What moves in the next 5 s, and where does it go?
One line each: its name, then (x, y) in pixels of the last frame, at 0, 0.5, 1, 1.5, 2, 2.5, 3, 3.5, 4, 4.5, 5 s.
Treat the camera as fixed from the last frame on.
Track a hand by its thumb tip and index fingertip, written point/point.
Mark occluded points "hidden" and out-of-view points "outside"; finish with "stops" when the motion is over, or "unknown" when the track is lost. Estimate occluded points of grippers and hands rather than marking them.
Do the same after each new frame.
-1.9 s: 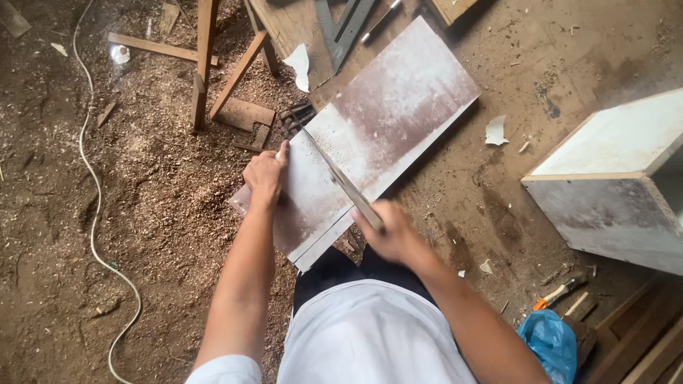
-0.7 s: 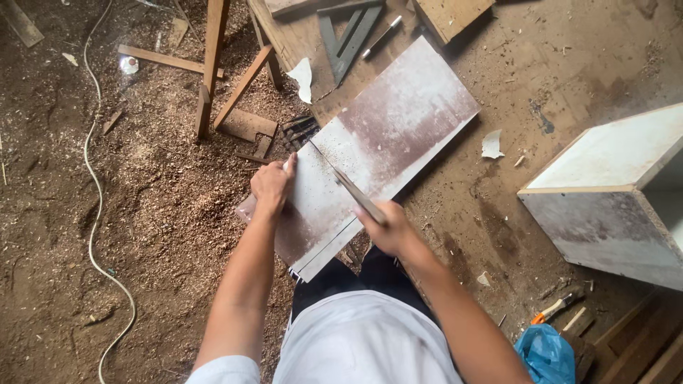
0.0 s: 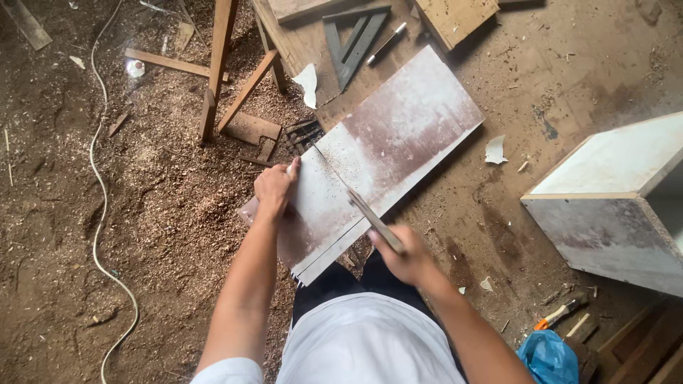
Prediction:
hand saw with wooden handle: (359, 202) (385, 231) (333, 179) (375, 218) (374, 222) (346, 180) (390, 226) (369, 216) (339, 177) (396, 245) (357, 202)
right hand: (370, 233)/(385, 251) (408, 274)/(420, 290) (331, 192)/(341, 209) (391, 253)/(403, 273) (388, 257)/(399, 275) (350, 201)/(361, 219) (412, 271)/(424, 290) (382, 247)/(392, 262) (343, 199)/(352, 214) (418, 287)/(431, 311) (369, 232)/(378, 249)

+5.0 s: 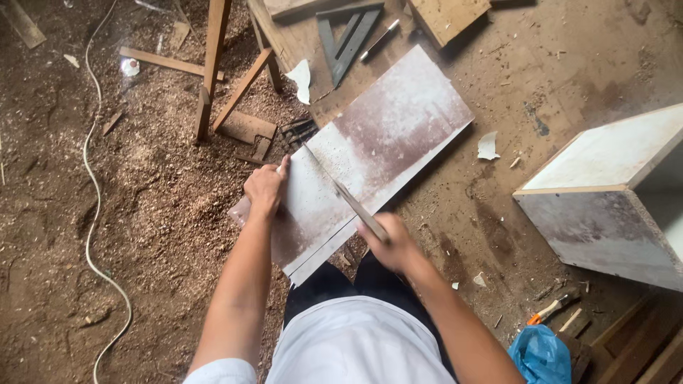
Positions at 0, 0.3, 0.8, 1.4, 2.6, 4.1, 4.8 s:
hand saw with wooden handle: (348, 197) (367, 223) (359, 204) (342, 178) (350, 195) (365, 212) (374, 221)
right hand: (360, 227)/(369, 244) (387, 267)/(399, 289) (375, 237)/(386, 254) (354, 207)/(366, 224) (362, 223)/(372, 239) (379, 246)/(391, 261) (391, 259)/(405, 278)

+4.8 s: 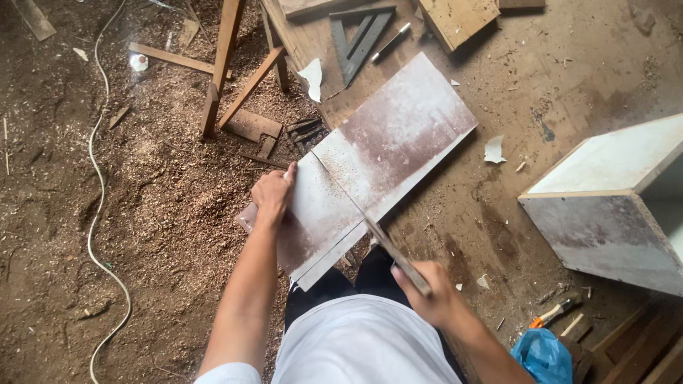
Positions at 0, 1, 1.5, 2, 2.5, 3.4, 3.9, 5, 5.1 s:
hand saw with wooden handle: (378, 233) (335, 184) (377, 228) (368, 223) (400, 254) (335, 180) (390, 234) (340, 181) (339, 178)
white and reddish-brown board: (364, 169) (364, 169) (364, 168) (362, 168) (355, 160) (356, 155) (356, 158) (361, 163) (360, 156)
left hand: (295, 165)/(287, 184) (294, 164)/(285, 185) (293, 162)/(286, 177) (291, 160)/(282, 178) (287, 160)/(277, 171) (294, 169)/(278, 183) stops
right hand: (394, 271)/(408, 290) (341, 207)/(354, 222) (391, 264)/(404, 284) (381, 259)/(390, 277) (412, 283)/(428, 304) (342, 198)/(353, 206) (408, 265)/(418, 286) (346, 197)/(355, 213) (346, 198)/(359, 213)

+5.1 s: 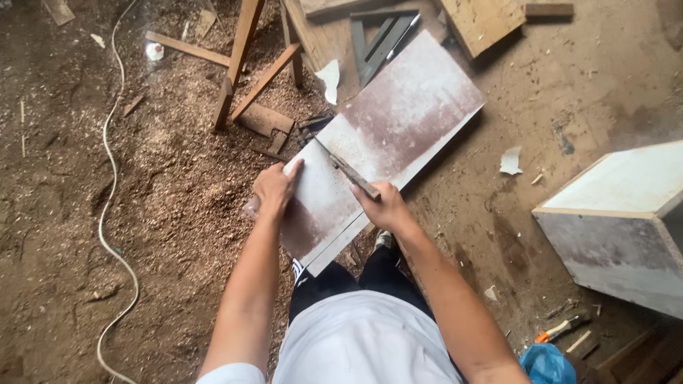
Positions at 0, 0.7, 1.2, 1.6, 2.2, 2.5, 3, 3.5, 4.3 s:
hand saw with wooden handle: (348, 171) (351, 174) (362, 185) (365, 185) (361, 187) (362, 194) (366, 183) stops
white and reddish-brown board: (370, 151) (373, 149) (375, 159) (376, 160) (377, 162) (376, 173) (383, 160) stops
left hand: (303, 165)/(286, 173) (288, 212)/(285, 216) (282, 204)/(277, 208) (282, 204)/(279, 209) (280, 205)/(272, 202) (273, 203)/(264, 200) (298, 208)/(265, 205) (300, 209)/(261, 205) (310, 170)/(288, 158)
right hand: (353, 190)/(366, 207) (353, 196)/(365, 213) (367, 210)/(374, 223) (372, 209)/(377, 223) (371, 211)/(375, 215) (370, 220)/(376, 235) (372, 216)/(384, 226) stops

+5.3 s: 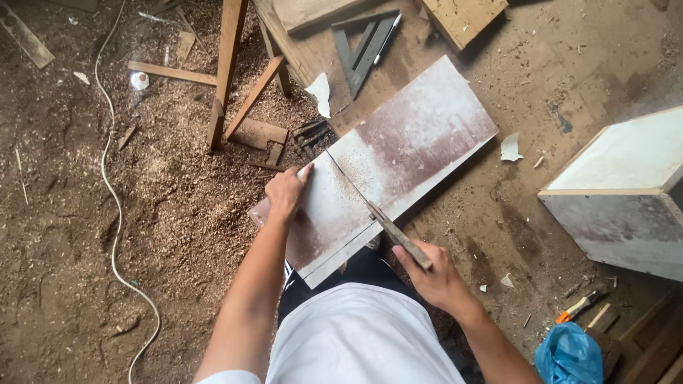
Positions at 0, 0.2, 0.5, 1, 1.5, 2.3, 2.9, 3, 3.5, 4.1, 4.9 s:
hand saw with wooden handle: (379, 215) (357, 189) (360, 197) (351, 186) (363, 199) (346, 173) (354, 185) (352, 182) (362, 204) (383, 226) (373, 211)
right hand: (397, 249)/(406, 265) (363, 208)/(369, 222) (364, 216)/(374, 223) (351, 198)/(360, 212) (370, 224)/(381, 243) (347, 188)/(356, 203) (357, 207)/(367, 226) (352, 199)/(359, 216) (367, 233)/(381, 254) (392, 263)/(406, 285) (383, 243)/(396, 265)

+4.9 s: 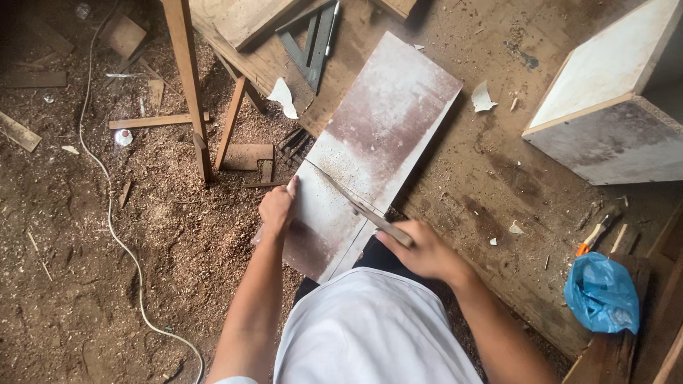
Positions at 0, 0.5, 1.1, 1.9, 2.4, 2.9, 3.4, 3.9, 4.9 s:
hand saw with wooden handle: (363, 209) (386, 220) (362, 209) (385, 228) (338, 190) (342, 190) (396, 239) (332, 187) (369, 216)
right hand: (381, 237)/(400, 254) (407, 257)/(415, 270) (380, 239)/(397, 256) (407, 262)/(424, 282) (348, 210)/(366, 225) (348, 206)/(359, 211) (417, 273)/(434, 292) (333, 201)/(346, 209) (384, 244)/(403, 261)

